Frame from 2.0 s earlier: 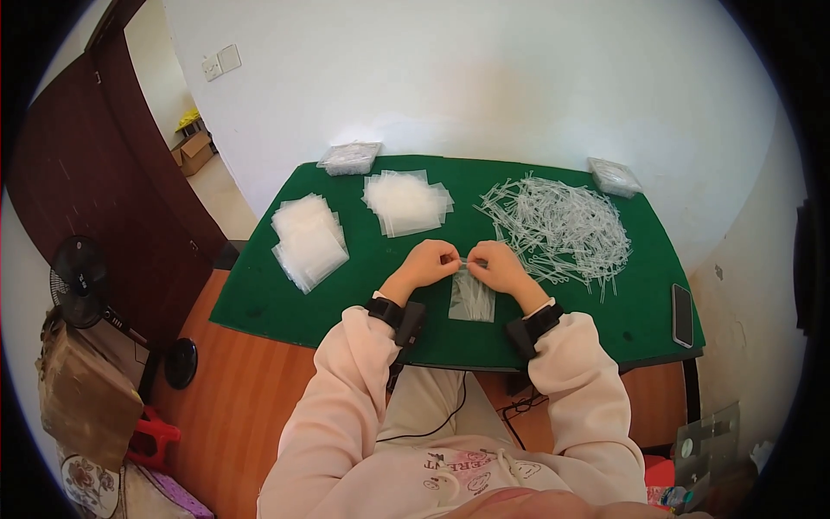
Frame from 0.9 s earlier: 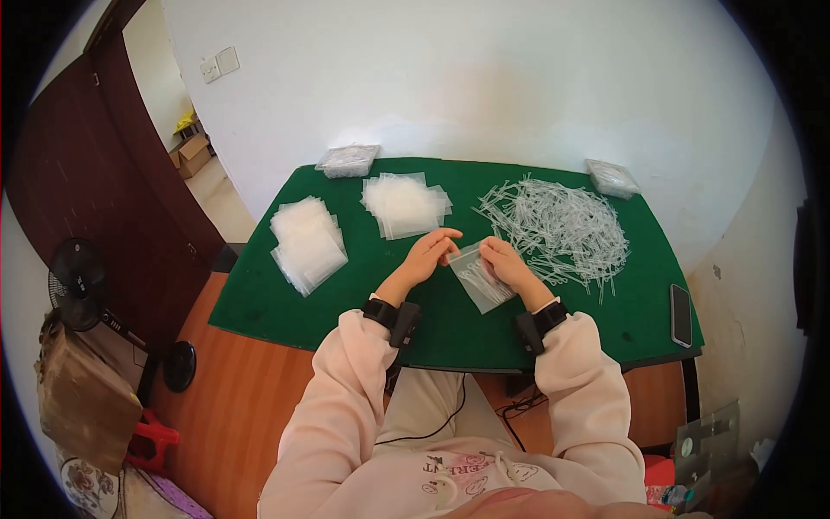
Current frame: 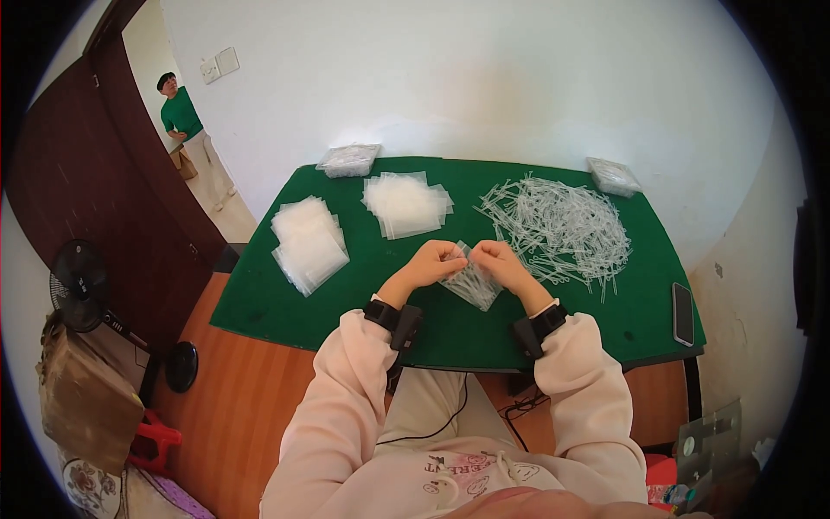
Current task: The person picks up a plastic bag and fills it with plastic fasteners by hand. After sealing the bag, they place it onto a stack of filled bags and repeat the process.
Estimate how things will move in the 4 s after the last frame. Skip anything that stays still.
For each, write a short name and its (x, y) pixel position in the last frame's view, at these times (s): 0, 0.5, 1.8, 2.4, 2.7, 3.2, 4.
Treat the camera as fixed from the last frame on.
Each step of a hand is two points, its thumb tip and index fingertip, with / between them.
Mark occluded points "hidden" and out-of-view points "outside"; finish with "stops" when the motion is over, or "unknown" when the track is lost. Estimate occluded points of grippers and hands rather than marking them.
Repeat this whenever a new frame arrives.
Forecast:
clear zip bag filled with fasteners: (473, 280) (475, 294) (315, 276) (328, 268) stops
left hand: (465, 262)/(459, 267) (466, 261)/(462, 269) (299, 277)/(296, 285) (321, 301)/(301, 319) (366, 297)/(343, 310) (405, 217)/(392, 198) (424, 220)/(414, 205)
right hand: (473, 253)/(474, 260) (470, 254)/(473, 261) (469, 260)/(473, 262) (486, 246)/(492, 244) (509, 237)/(529, 219) (479, 261)/(492, 234) (491, 248)/(510, 223)

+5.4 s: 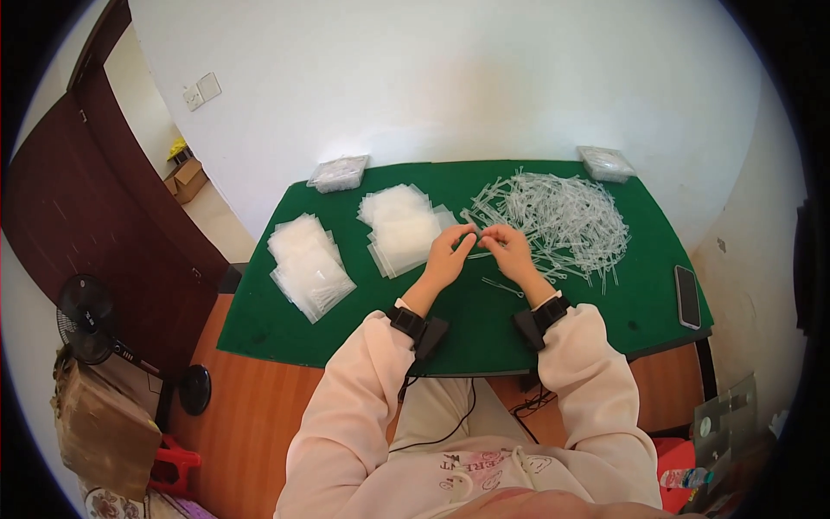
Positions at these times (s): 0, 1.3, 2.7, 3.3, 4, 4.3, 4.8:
small bunch of clear plastic fasteners: (472, 236) (449, 239) (428, 235) (467, 244) (447, 238) (448, 238) (469, 248)
left hand: (472, 238)/(473, 228) (439, 223)/(449, 227) (422, 219)/(434, 225) (467, 242)/(465, 238) (447, 231)/(453, 230) (444, 230)/(452, 231) (462, 243)/(468, 248)
right hand: (485, 239)/(484, 238) (465, 259)/(465, 257) (507, 285)/(508, 271) (489, 249)/(489, 244) (513, 249)/(518, 247) (509, 232)/(511, 229) (479, 248)/(477, 235)

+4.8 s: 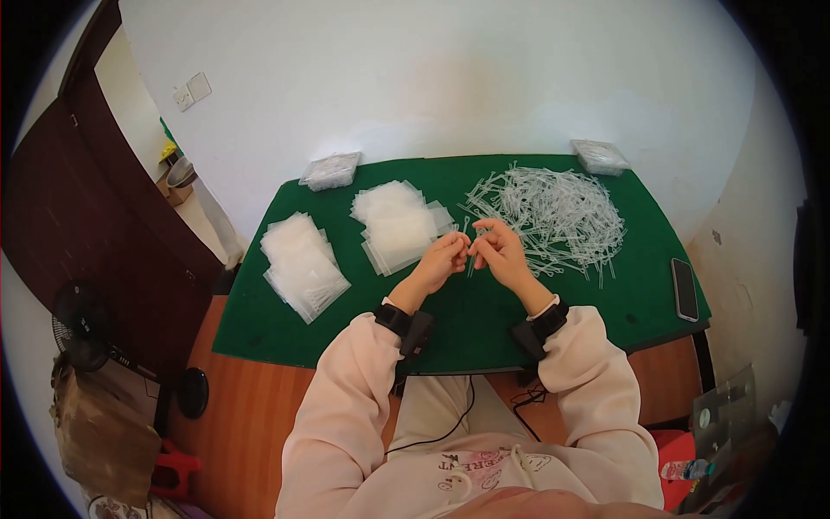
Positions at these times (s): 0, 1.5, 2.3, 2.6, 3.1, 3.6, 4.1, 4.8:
small bunch of clear plastic fasteners: (467, 244) (436, 241) (473, 247) (473, 248) (464, 235) (447, 236) (473, 244) (476, 242)
left hand: (460, 239)/(466, 243) (432, 222)/(440, 228) (472, 250)/(481, 258) (473, 249)/(482, 260) (467, 241)/(478, 249) (443, 226)/(457, 231) (472, 246)/(479, 259) (472, 244)/(481, 257)
right hand: (478, 244)/(475, 230) (496, 236)/(496, 234) (482, 244)/(481, 230) (483, 244)/(482, 234) (522, 264)/(527, 256) (499, 250)/(499, 249) (482, 255)/(482, 244) (487, 240)/(484, 224)

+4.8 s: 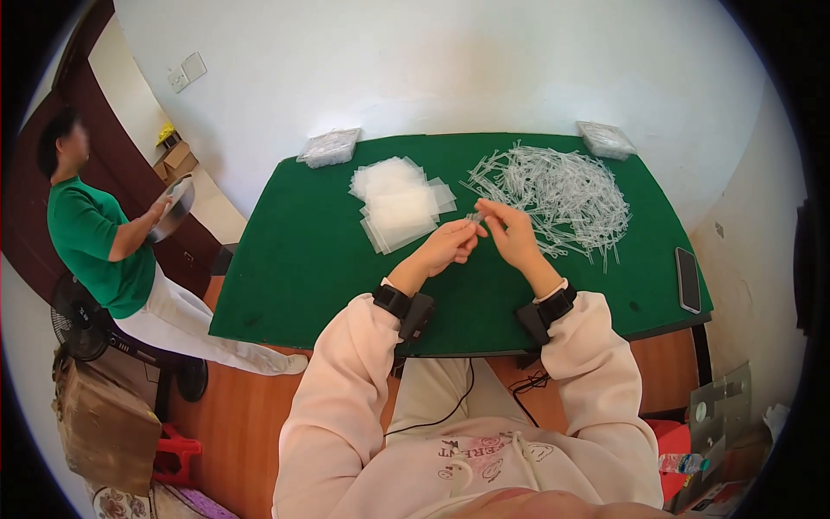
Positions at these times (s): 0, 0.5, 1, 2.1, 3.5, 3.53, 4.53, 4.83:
small bunch of clear plastic fasteners: (476, 221) (461, 219) (469, 223) (453, 222) (461, 219) stops
left hand: (472, 223)/(482, 237) (470, 224)/(472, 229) (467, 218)/(471, 227) (444, 201)/(453, 210) (461, 209)/(467, 213) (459, 208)/(465, 212) (462, 213)/(465, 219) (460, 212)/(464, 219)
right hand: (488, 219)/(485, 202) (499, 225)/(504, 222) (498, 226)/(499, 225) (473, 232)/(474, 230) (472, 230)/(475, 229) (479, 225)/(482, 223) (509, 218)/(512, 218) (504, 220)/(506, 218)

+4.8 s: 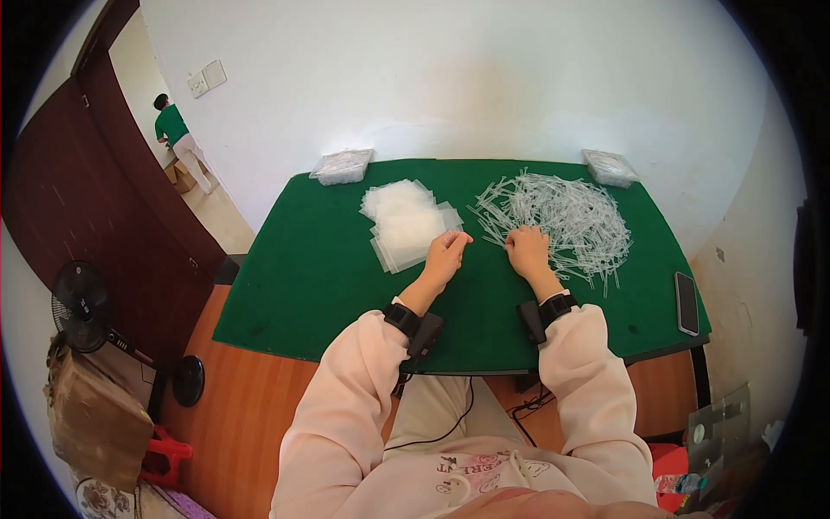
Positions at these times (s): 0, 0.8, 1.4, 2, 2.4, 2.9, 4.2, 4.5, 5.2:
small clear zip bag: hidden hidden hidden hidden hidden hidden (478, 269) (478, 271) (477, 250)
small bunch of clear plastic fasteners: (463, 239) (470, 241) (474, 245) (482, 246) (483, 243) hidden hidden hidden hidden
left hand: (466, 235)/(470, 242) (465, 232)/(470, 233) (463, 233)/(470, 241) (489, 257)/(491, 259) (486, 253)/(485, 260) (488, 264)/(492, 269) (472, 240)/(475, 245) (473, 239)/(479, 248) (461, 229)/(466, 235)
right hand: (509, 245)/(511, 243) (481, 255)/(482, 254) (494, 245)/(490, 243) (490, 245)/(489, 239) (496, 237)/(497, 232) (473, 254)/(470, 243) (479, 286)/(474, 257) (481, 295)/(467, 259) (475, 272)/(474, 224)

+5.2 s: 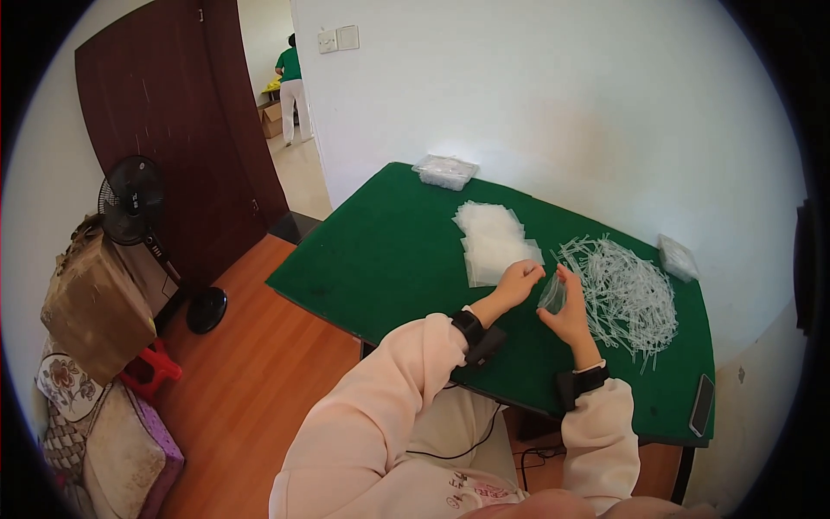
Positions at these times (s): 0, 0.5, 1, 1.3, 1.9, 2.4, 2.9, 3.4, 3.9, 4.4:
small bunch of clear plastic fasteners: hidden hidden hidden hidden hidden hidden hidden hidden (511, 254) (535, 271)
left hand: (543, 269)/(544, 276) (553, 291)/(548, 295) (549, 284)/(542, 288) (544, 289)/(539, 290) (545, 298)/(546, 293) (544, 299)/(547, 295) (541, 297)/(537, 299) (547, 286)/(545, 291) (506, 232)/(520, 241) (523, 241)/(539, 251)
right hand: (543, 312)/(558, 269) (542, 308)/(562, 267) (567, 301)/(577, 281) (584, 292)/(583, 293) (535, 322)/(556, 273) (536, 323)/(554, 272) (535, 320)/(552, 274) (540, 310)/(558, 270) (535, 302)/(560, 267) (524, 309)/(553, 268)

